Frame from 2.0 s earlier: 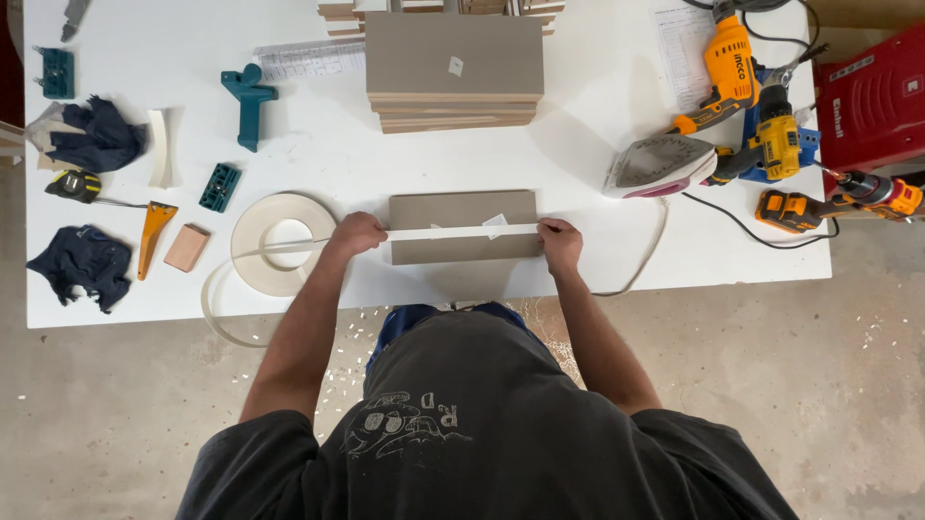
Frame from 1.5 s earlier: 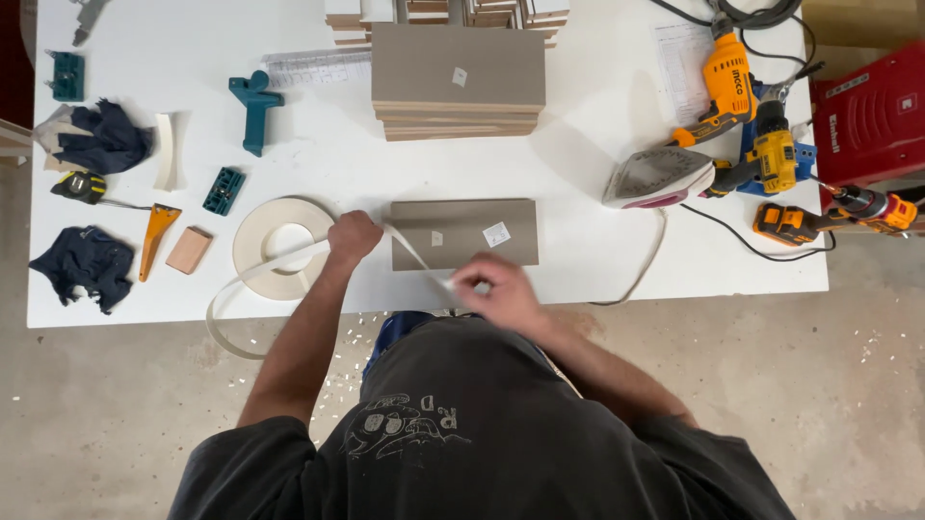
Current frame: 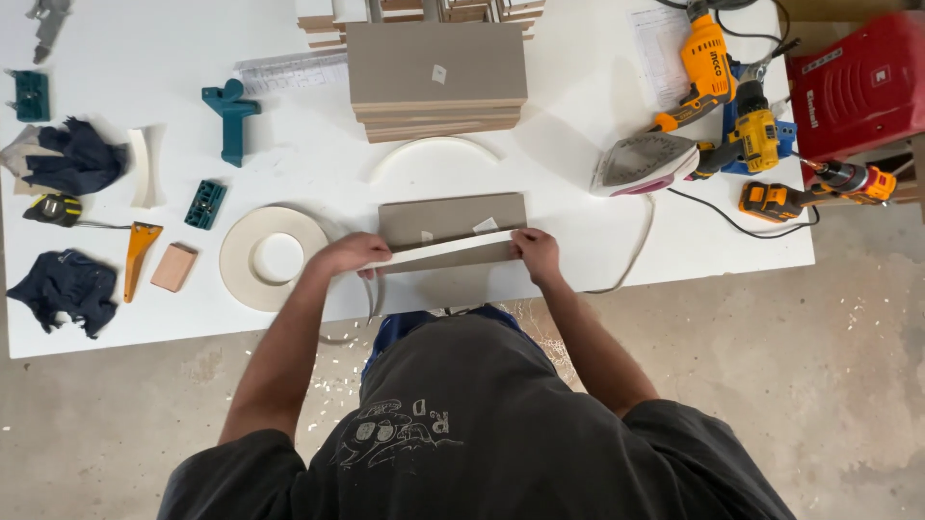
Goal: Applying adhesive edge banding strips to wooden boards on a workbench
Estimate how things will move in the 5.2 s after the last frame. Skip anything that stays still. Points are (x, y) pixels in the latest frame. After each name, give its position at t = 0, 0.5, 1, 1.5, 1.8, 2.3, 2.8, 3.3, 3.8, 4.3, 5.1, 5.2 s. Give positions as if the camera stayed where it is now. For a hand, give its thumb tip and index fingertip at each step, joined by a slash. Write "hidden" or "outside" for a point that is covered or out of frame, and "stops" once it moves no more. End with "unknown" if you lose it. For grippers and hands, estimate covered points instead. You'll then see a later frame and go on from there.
cut cream edge banding strip: hidden hidden hidden (434, 213) (430, 143) (432, 143) (432, 143) (432, 143) (432, 143) (432, 143) hidden hidden
cut cream edge banding strip: hidden hidden hidden hidden hidden hidden hidden hidden hidden hidden (439, 202) (454, 171)
left hand: (392, 256)/(389, 257) (378, 250)/(369, 253) (374, 242)/(358, 241) (337, 244)/(339, 238) (286, 238)/(288, 223) (442, 244)/(439, 237) (442, 252)/(449, 246) (393, 245)/(387, 248) (383, 248)/(377, 246) (380, 249)/(372, 249) (320, 238)/(323, 230) (295, 238)/(299, 230)
right hand: (511, 233)/(512, 233) (528, 229)/(529, 230) (523, 227)/(521, 227) (528, 187)/(527, 187) (506, 163)/(503, 162) (439, 245)/(437, 225) (512, 243)/(502, 242) (523, 231)/(525, 228) (530, 232)/(529, 226) (530, 233)/(529, 228) (542, 180)/(540, 175) (533, 154)/(532, 149)

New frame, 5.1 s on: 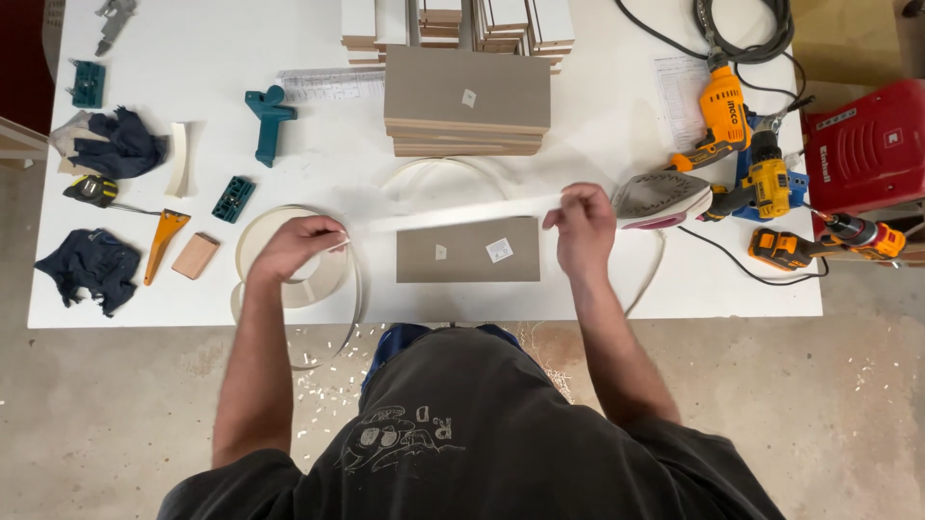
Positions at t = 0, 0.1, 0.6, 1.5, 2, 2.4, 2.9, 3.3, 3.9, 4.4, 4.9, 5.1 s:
cut cream edge banding strip: (460, 214) (476, 188) (454, 156) (454, 156) (454, 156) (454, 156) hidden hidden hidden hidden hidden hidden
cut cream edge banding strip: hidden hidden hidden hidden hidden hidden (436, 157) (447, 176) stops
left hand: (342, 237)/(346, 231) (319, 235)/(323, 228) (416, 261)/(420, 250) (391, 258)/(386, 262) (383, 259)/(379, 263) (377, 246)/(369, 248) (316, 238)/(319, 233) (435, 262)/(425, 226) (435, 255)/(433, 249) (405, 256)/(397, 254) (396, 257)/(389, 256) (394, 258)/(387, 257)
right hand: (562, 201)/(560, 196) (554, 178)/(554, 172) (462, 236)/(463, 230) (541, 255)/(540, 255) (541, 254)/(540, 255) (470, 305)/(470, 304) (518, 174)/(518, 173) (435, 258)/(432, 250) (544, 258)/(534, 253) stops

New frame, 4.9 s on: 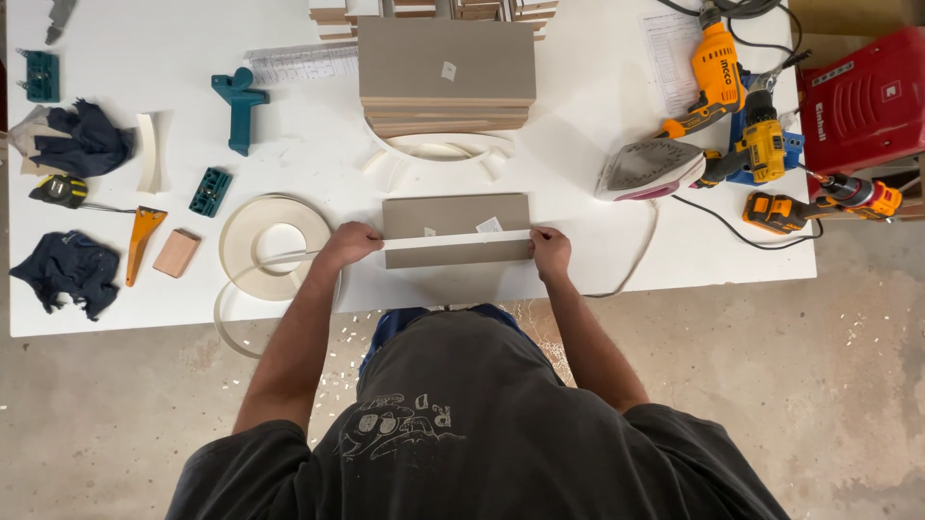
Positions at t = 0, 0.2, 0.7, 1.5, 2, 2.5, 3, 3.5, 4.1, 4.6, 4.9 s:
left hand: (387, 245)/(380, 244) (384, 246)/(378, 245) (371, 241)/(363, 242) (329, 237)/(337, 227) (417, 263)/(417, 257) (381, 245)/(375, 247) (377, 245)/(371, 249) (371, 234)/(360, 239) (280, 230)/(284, 226) (437, 263)/(431, 248) (441, 284)/(448, 277)
right hand: (533, 232)/(532, 230) (533, 232)/(533, 231) (518, 231)/(515, 225) (525, 166)/(535, 158) (470, 246)/(471, 244) (531, 234)/(532, 234) (532, 233)/(533, 234) (501, 242)/(499, 240) (517, 146)/(516, 146) (438, 248)/(434, 242) (480, 261)/(479, 256)

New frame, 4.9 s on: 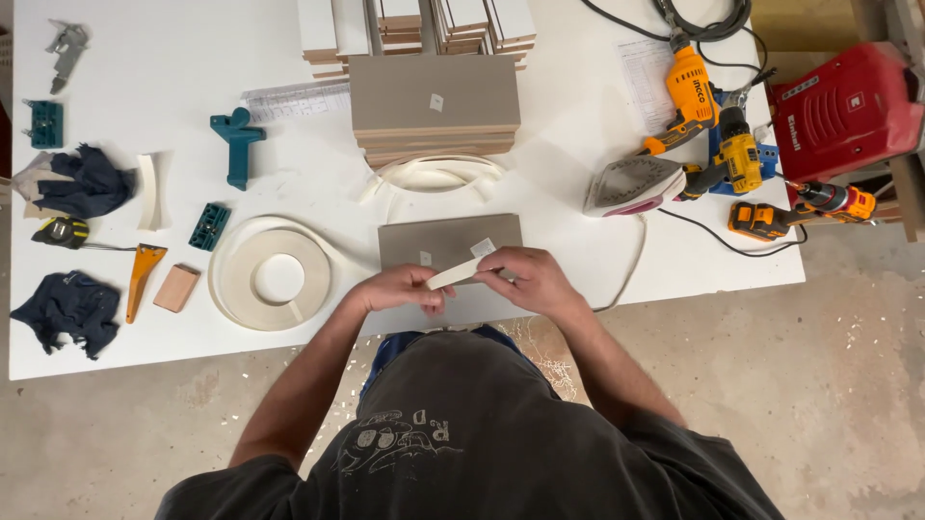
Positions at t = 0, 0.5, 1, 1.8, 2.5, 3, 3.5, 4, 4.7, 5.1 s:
cut cream edge banding strip: hidden hidden hidden hidden hidden (416, 222) (430, 161) hidden hidden hidden
left hand: (441, 300)/(448, 293) (407, 250)/(406, 242) (382, 265)/(377, 267) (378, 262)/(374, 260) (372, 258)/(364, 261) (335, 241)/(334, 237) (399, 267)/(409, 251) (386, 273)/(383, 268) (375, 269)/(376, 275) (360, 258)/(357, 261)
right hand: (479, 275)/(477, 270) (527, 244)/(525, 237) (526, 249)/(525, 245) (527, 250)/(527, 249) (526, 244)/(524, 245) (496, 208)/(499, 206) (436, 252)/(434, 248) (522, 250)/(521, 245) (529, 249)/(528, 246) (497, 260)/(495, 251)

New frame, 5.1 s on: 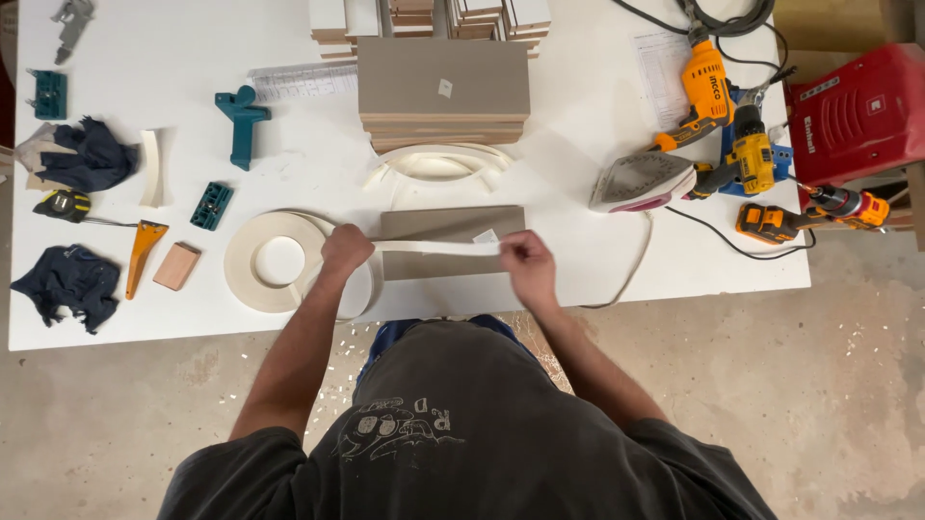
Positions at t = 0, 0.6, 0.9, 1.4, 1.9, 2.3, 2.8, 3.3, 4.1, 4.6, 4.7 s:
cut cream edge banding strip: (438, 247) (439, 161) hidden hidden hidden hidden hidden hidden hidden hidden hidden
cut cream edge banding strip: hidden hidden hidden hidden hidden hidden hidden hidden (407, 247) (415, 212) (409, 223)
left hand: (362, 249)/(359, 253) (359, 251)/(363, 240) (423, 271)/(426, 246) (391, 267)/(386, 268) (379, 263)/(378, 266) (378, 264)/(377, 268) (374, 262)/(374, 268) (378, 240)/(377, 254) (343, 231)/(349, 231) (346, 238)/(350, 236) (337, 231)/(335, 228)
right hand: (499, 257)/(497, 248) (514, 181)/(532, 170) (433, 268)/(433, 265) (524, 245)/(525, 246) (529, 252)/(530, 254) (530, 252)/(530, 254) (533, 249)/(530, 250) (432, 322)/(434, 327) (503, 235)/(500, 241) (518, 188)/(516, 189) (523, 190)/(522, 192)

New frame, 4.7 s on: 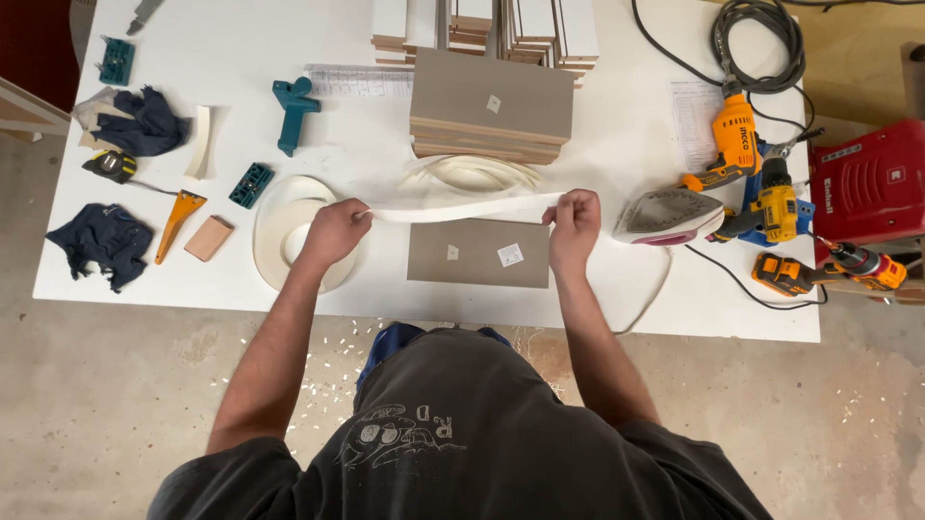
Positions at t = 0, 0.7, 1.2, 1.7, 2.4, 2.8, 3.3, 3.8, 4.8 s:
cut cream edge banding strip: (462, 211) (485, 200) stops
cut cream edge banding strip: hidden hidden hidden hidden hidden hidden hidden (450, 250) (474, 201)
left hand: (372, 216)/(370, 214) (370, 220)/(365, 213) (447, 262)/(449, 250) (421, 227)/(422, 219) (412, 257)/(408, 252) (402, 253)/(397, 253) (399, 246)/(391, 245) (378, 228)/(377, 228) (409, 258)/(402, 260)
right hand: (561, 201)/(560, 203) (560, 196)/(563, 196) (453, 264)/(454, 253) (460, 239)/(456, 232) (547, 259)/(548, 258) (549, 260)/(549, 259) (553, 254)/(550, 252) (517, 228)/(511, 223) (542, 264)/(543, 262)

